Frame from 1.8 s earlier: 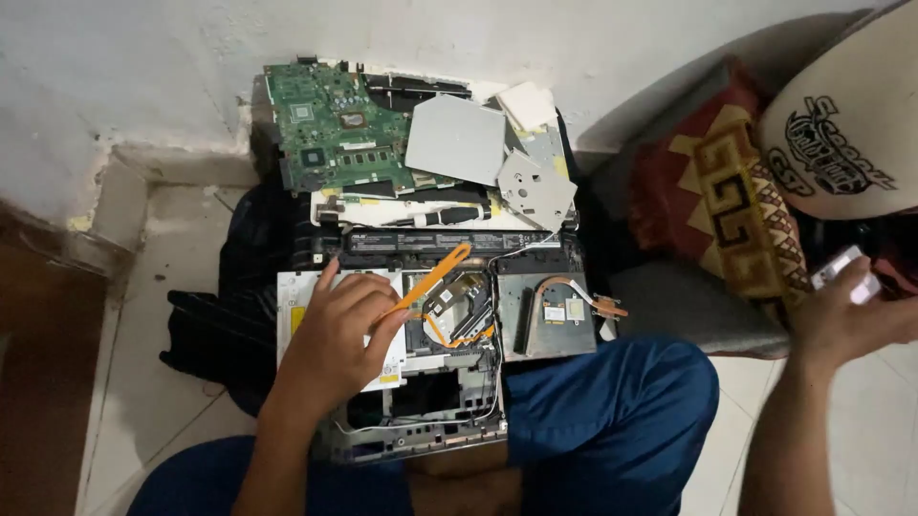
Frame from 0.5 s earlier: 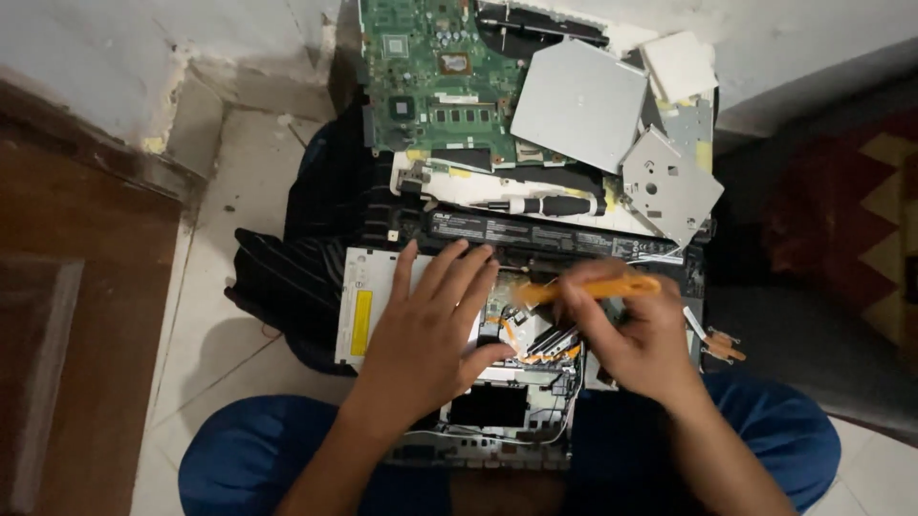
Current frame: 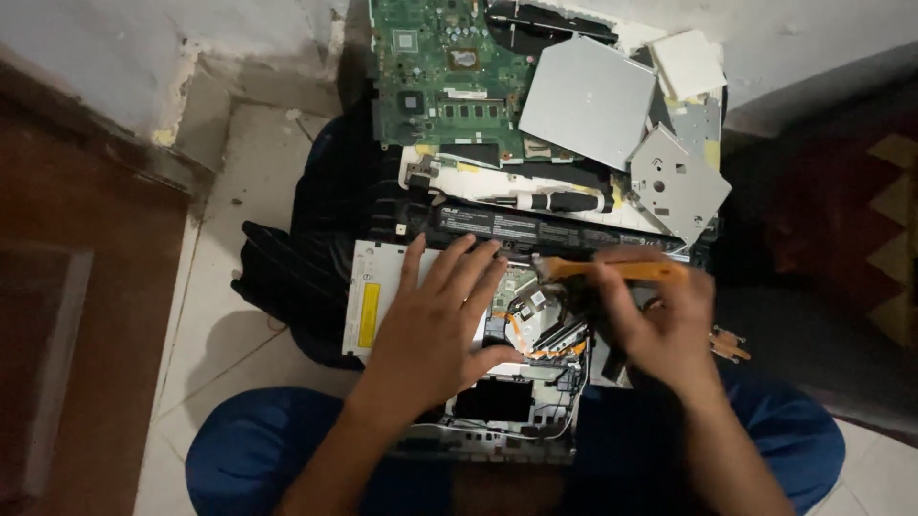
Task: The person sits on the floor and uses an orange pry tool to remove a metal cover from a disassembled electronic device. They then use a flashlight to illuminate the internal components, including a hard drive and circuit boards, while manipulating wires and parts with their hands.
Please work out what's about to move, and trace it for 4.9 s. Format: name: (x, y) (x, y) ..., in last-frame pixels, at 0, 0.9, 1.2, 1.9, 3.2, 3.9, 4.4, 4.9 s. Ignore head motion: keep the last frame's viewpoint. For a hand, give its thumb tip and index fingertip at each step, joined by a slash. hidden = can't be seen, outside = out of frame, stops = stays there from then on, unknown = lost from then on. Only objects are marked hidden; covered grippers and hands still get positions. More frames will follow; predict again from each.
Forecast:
small orange-handled brush: (610, 269) (636, 319) (641, 316) (667, 271) (506, 270) (535, 334) (596, 350) (676, 372)
left hand: (521, 357)/(504, 260) (518, 359)/(504, 261) (520, 360)/(506, 261) (519, 357)/(505, 262) (355, 278)/(347, 255) (352, 286)/(348, 262) (357, 279)/(354, 263) (365, 279)/(354, 261)
right hand: (602, 270)/(598, 269) (621, 329)/(615, 314) (626, 325)/(615, 312) (661, 267)/(660, 251) (493, 277)/(486, 275) (522, 338)/(520, 331) (590, 350)/(586, 348) (670, 366)/(661, 362)

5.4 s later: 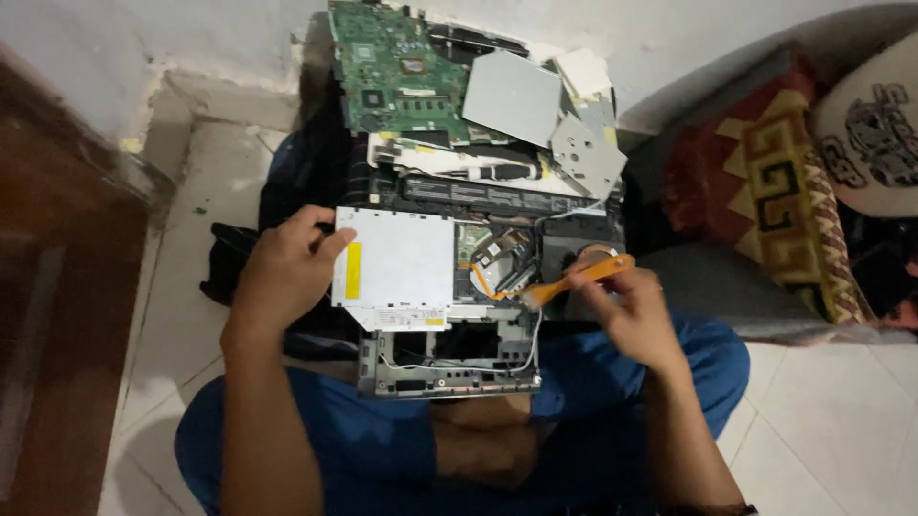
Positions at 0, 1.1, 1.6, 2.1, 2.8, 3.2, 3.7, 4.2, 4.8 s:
small orange-handled brush: (579, 280) (581, 216) (538, 203) (512, 230) (530, 252) (572, 237) (580, 220) (561, 223) (629, 228)
left hand: (347, 233)/(338, 223) (356, 232)/(350, 201) (352, 222)/(349, 202) (353, 226)/(349, 206) (357, 224)/(352, 203) (356, 228)/(350, 204) (356, 228)/(351, 205) (355, 230)/(352, 208) (348, 217)/(364, 219)
right hand: (575, 281)/(569, 277) (569, 220)/(565, 215) (533, 204)/(527, 200) (502, 238)/(497, 233) (524, 260)/(514, 253) (566, 242)/(556, 236) (572, 222)/(567, 221) (555, 226)/(549, 223) (621, 206)/(607, 231)

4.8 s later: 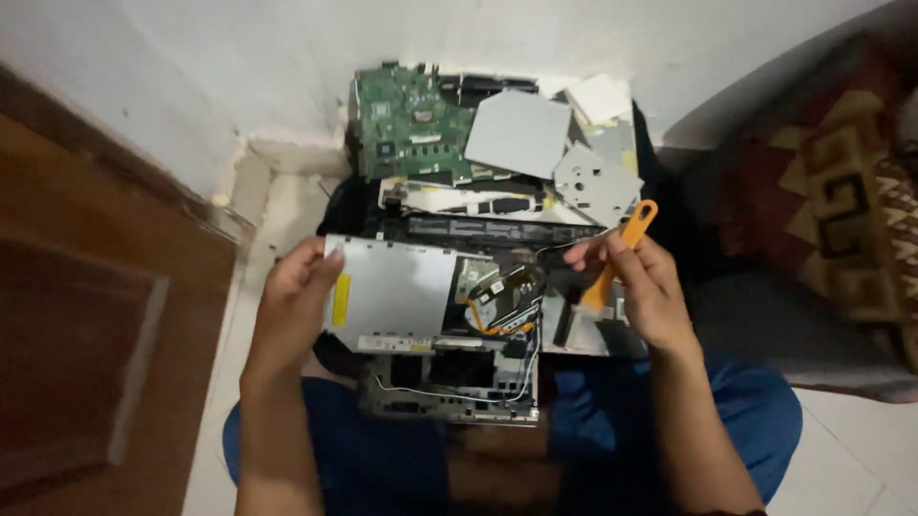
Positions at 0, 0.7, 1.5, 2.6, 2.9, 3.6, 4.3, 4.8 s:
small orange-handled brush: (618, 257) (647, 280) (645, 272) (608, 330) (621, 318) (614, 316) (643, 293) (586, 327)
laptop optical drive with open tray: (433, 295) (464, 301) (471, 273) (455, 308) (460, 310) (446, 315) (459, 319) (453, 321)
left hand: (336, 255)/(354, 255) (292, 256)/(309, 248) (404, 355)/(420, 296) (450, 359)/(420, 324) (456, 363)/(432, 330) (441, 371)/(421, 344) (454, 372)/(444, 346) (450, 371)/(425, 337)
right hand: (607, 234)/(595, 260) (602, 280)/(611, 291) (596, 267)/(614, 293) (567, 327)/(565, 317) (590, 308)/(584, 302) (586, 322)/(574, 322) (621, 287)/(607, 293) (562, 334)/(551, 321)

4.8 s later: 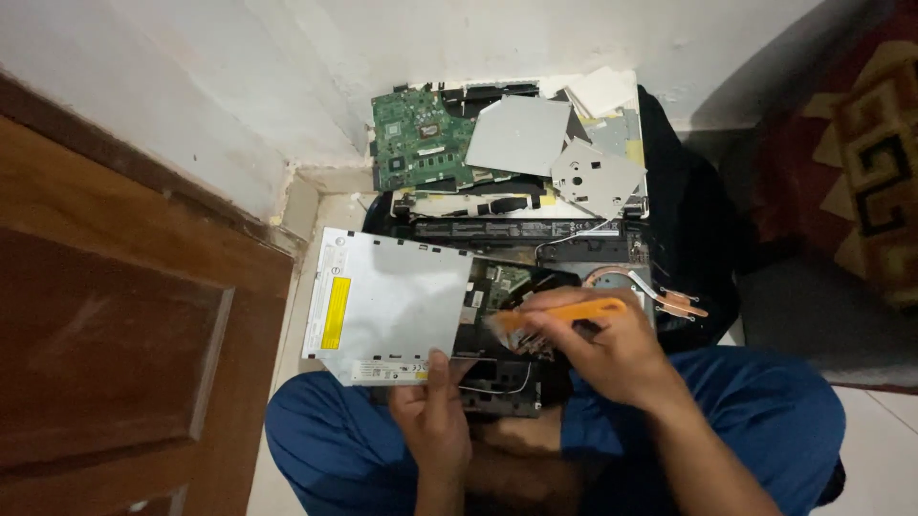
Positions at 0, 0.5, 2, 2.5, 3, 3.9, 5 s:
small orange-handled brush: (559, 314) (559, 327) (661, 270) outside (634, 306) (588, 474) (618, 300)
laptop optical drive with open tray: (443, 312) (417, 313) (410, 321) (387, 317) (390, 322) (417, 349) (453, 301)
left hand: (437, 356)/(420, 327) (412, 359)/(388, 329) (406, 368)/(386, 341) (394, 357)/(372, 327) (397, 364)/(377, 329) (320, 383)/(355, 320) (350, 319)/(346, 299)
right hand: (534, 320)/(526, 309) (537, 331)/(519, 333) (641, 262)/(628, 285) outside (612, 310)/(588, 308) (545, 406)/(519, 405) (564, 299)/(581, 311)

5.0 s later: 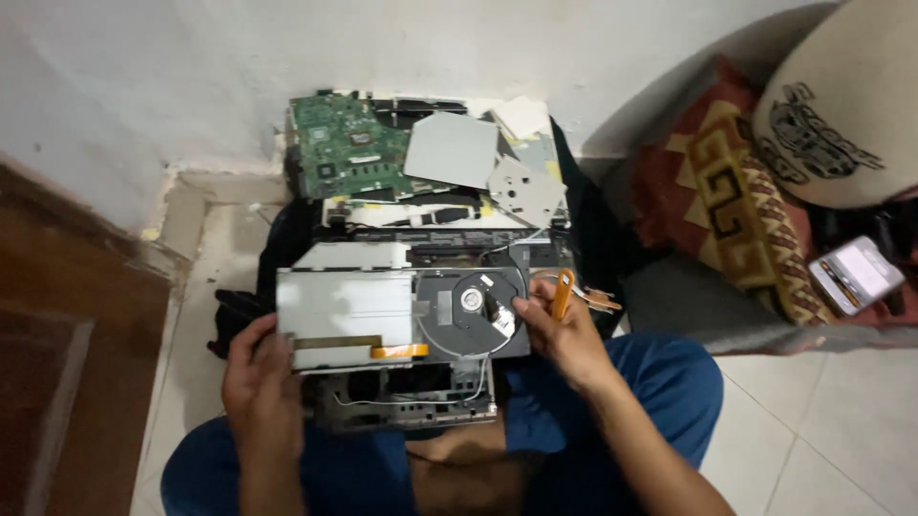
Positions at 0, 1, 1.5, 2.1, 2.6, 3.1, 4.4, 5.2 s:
small orange-handled brush: (561, 298) (528, 287) (522, 290) (490, 302) (525, 261) (497, 265) (489, 302) (501, 310)
laptop optical drive with open tray: (403, 312) (389, 306) (384, 305) (382, 312) (383, 316) (383, 323) stops
left hand: (282, 343)/(272, 321) (278, 321)/(270, 309) (267, 326)/(264, 312) (268, 322)/(265, 312) (269, 329)/(267, 315) (249, 322)/(264, 308) (264, 324)/(270, 307) (261, 330)/(266, 300)
right hand: (513, 301)/(528, 311) (494, 303)/(488, 298) (485, 302)/(483, 307) (483, 312)/(485, 291) (504, 251)/(483, 267) (473, 277)/(465, 275) (473, 315)/(468, 313) (489, 321)/(482, 312)

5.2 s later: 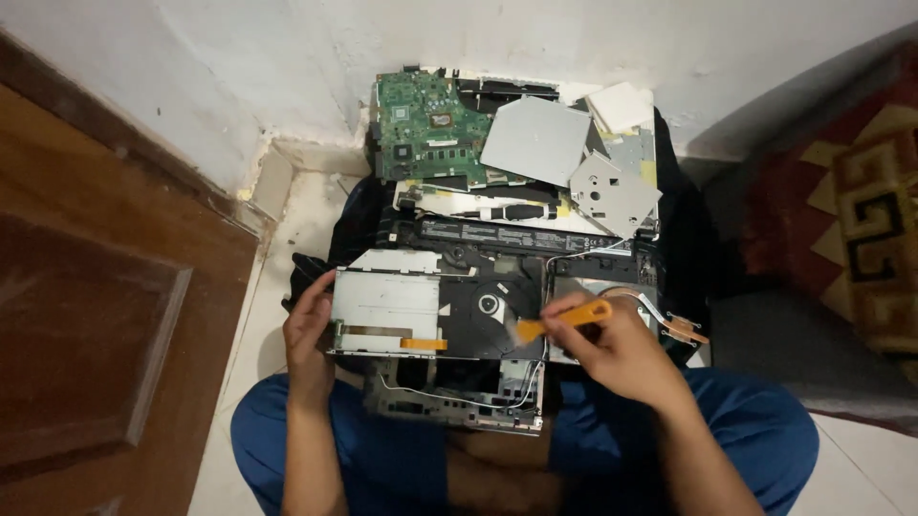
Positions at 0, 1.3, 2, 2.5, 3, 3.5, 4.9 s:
small orange-handled brush: (562, 321) (553, 319) (529, 301) (520, 307) (528, 310) (523, 305) (540, 306)
right hand: (548, 331)/(541, 320) (551, 328)/(537, 321) (522, 307)/(514, 305) (514, 307)/(507, 301) (522, 308)/(515, 303) (521, 307)/(510, 303) (527, 305)/(518, 308)

